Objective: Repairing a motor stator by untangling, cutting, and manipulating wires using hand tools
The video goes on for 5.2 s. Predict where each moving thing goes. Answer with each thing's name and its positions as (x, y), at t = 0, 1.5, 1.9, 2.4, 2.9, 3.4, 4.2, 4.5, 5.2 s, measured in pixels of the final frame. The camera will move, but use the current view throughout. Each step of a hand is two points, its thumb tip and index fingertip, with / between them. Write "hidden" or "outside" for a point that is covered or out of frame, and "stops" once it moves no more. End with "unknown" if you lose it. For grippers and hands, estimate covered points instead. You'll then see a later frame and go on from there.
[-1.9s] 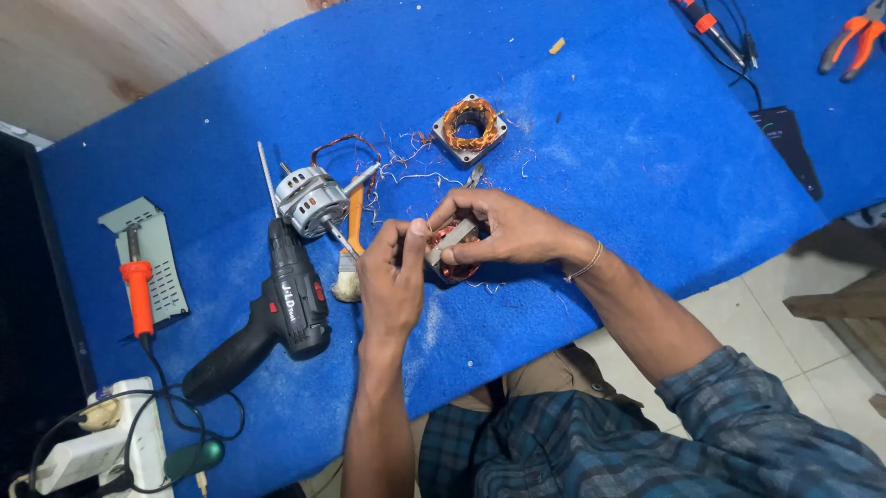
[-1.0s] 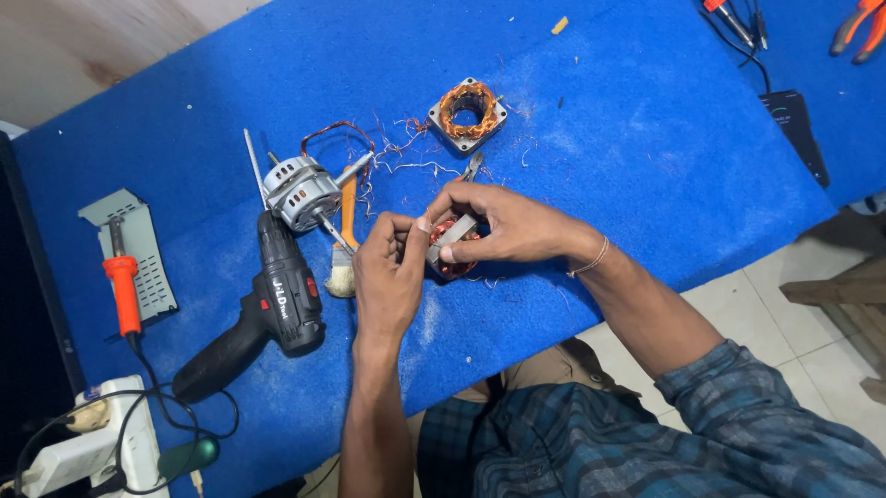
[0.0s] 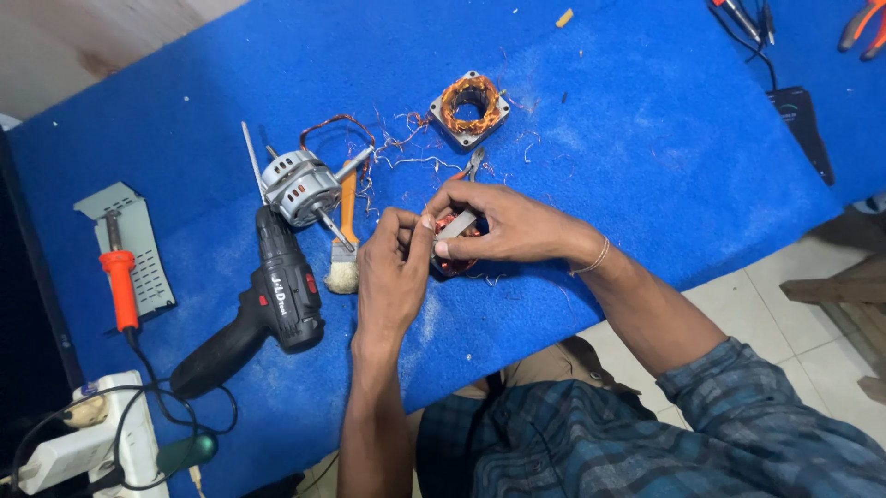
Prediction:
motor stator with red copper windings: (455, 242) (453, 244) (449, 244) (445, 229) stops
left hand: (426, 219)/(428, 231) (445, 225)/(429, 206) (460, 239)/(431, 203) (424, 215)/(417, 212) (428, 216)/(429, 213) (426, 221)/(423, 218) (430, 219)/(421, 217) (427, 220)/(411, 219) (428, 221)/(412, 218)
right hand: (435, 253)/(426, 224) (430, 216)/(434, 212) (429, 213)/(431, 205) (440, 223)/(425, 197) (443, 228)/(426, 201) (438, 227)/(424, 202) (440, 223)/(425, 197) stops

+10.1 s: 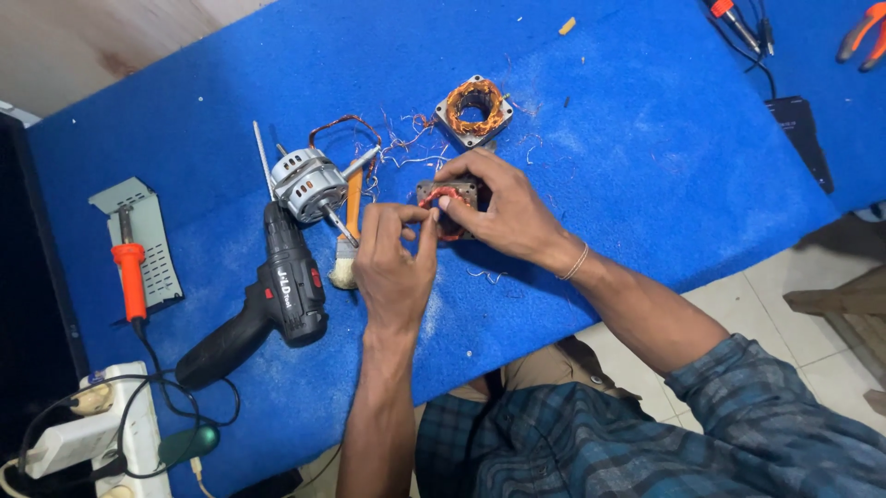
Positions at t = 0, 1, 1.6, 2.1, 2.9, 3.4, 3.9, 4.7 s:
left hand: (430, 213)/(423, 213) (457, 221)/(457, 210) (460, 232)/(457, 225) (459, 235)/(454, 240) (458, 236)/(453, 243) stops
right hand: (442, 204)/(436, 179) (443, 191)/(437, 179) (450, 187)/(439, 184) (446, 191)/(438, 188) stops

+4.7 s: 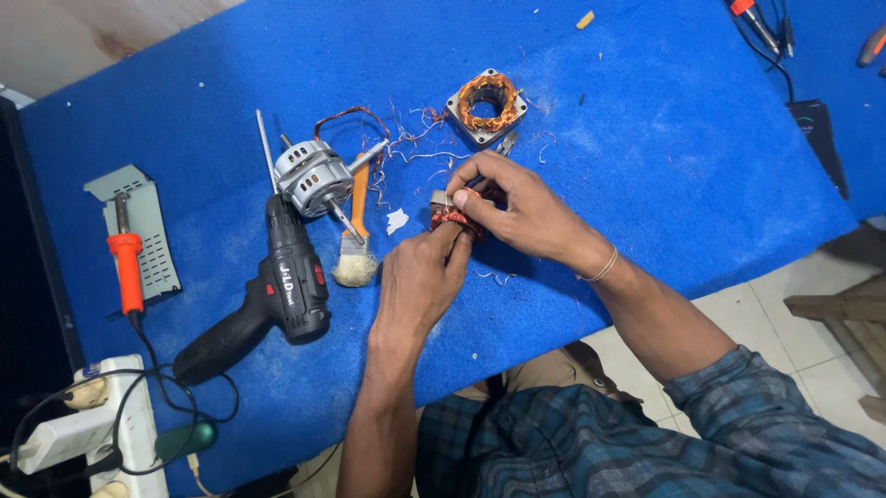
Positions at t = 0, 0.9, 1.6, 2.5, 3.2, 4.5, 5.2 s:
left hand: (469, 238)/(460, 250) (466, 238)/(456, 255) (465, 239)/(452, 254) (451, 214)/(425, 199) (456, 216)/(447, 202) stops
right hand: (456, 197)/(451, 190) (454, 197)/(449, 190) (448, 205)/(437, 193) (440, 232)/(441, 186) (455, 181)/(446, 178) (464, 177)/(460, 156) (458, 177)/(455, 177)

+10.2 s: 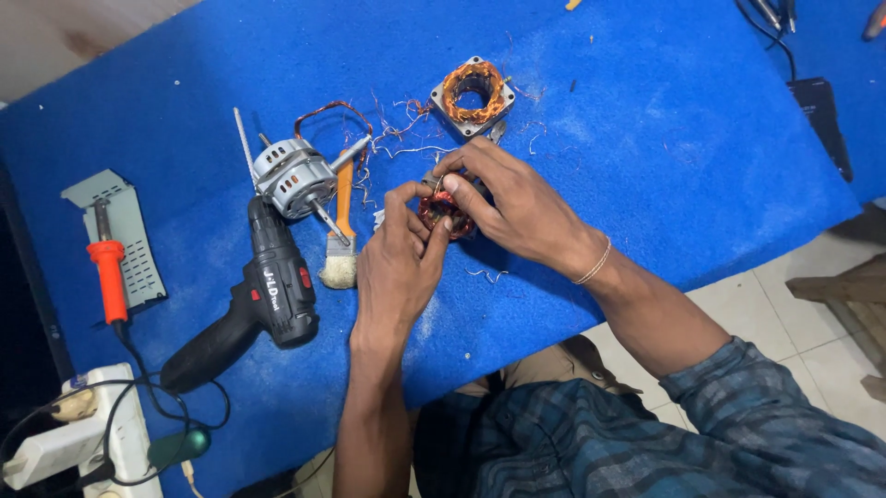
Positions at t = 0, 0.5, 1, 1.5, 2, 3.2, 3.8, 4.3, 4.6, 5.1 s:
motor stator with red copper windings: (447, 206) (452, 209) (460, 202) (454, 202) (458, 199) (453, 207) (452, 206) (447, 218) (450, 222) (451, 226)
left hand: (444, 227)/(427, 193) (430, 220)/(428, 202) (443, 214)/(437, 211) (438, 212)/(436, 203) (440, 214)/(442, 221) (426, 203)/(426, 203) (406, 198)/(408, 195) (447, 217)/(426, 182) (456, 221)/(434, 189) (454, 221)/(426, 191)
right hand: (445, 179)/(434, 172) (431, 215)/(421, 190) (439, 195)/(436, 170) (434, 206)/(433, 174) (441, 201)/(429, 169) (436, 219)/(422, 198) (442, 190)/(431, 184) (442, 193)/(441, 184) (450, 177)/(451, 164) (449, 189)/(447, 171)

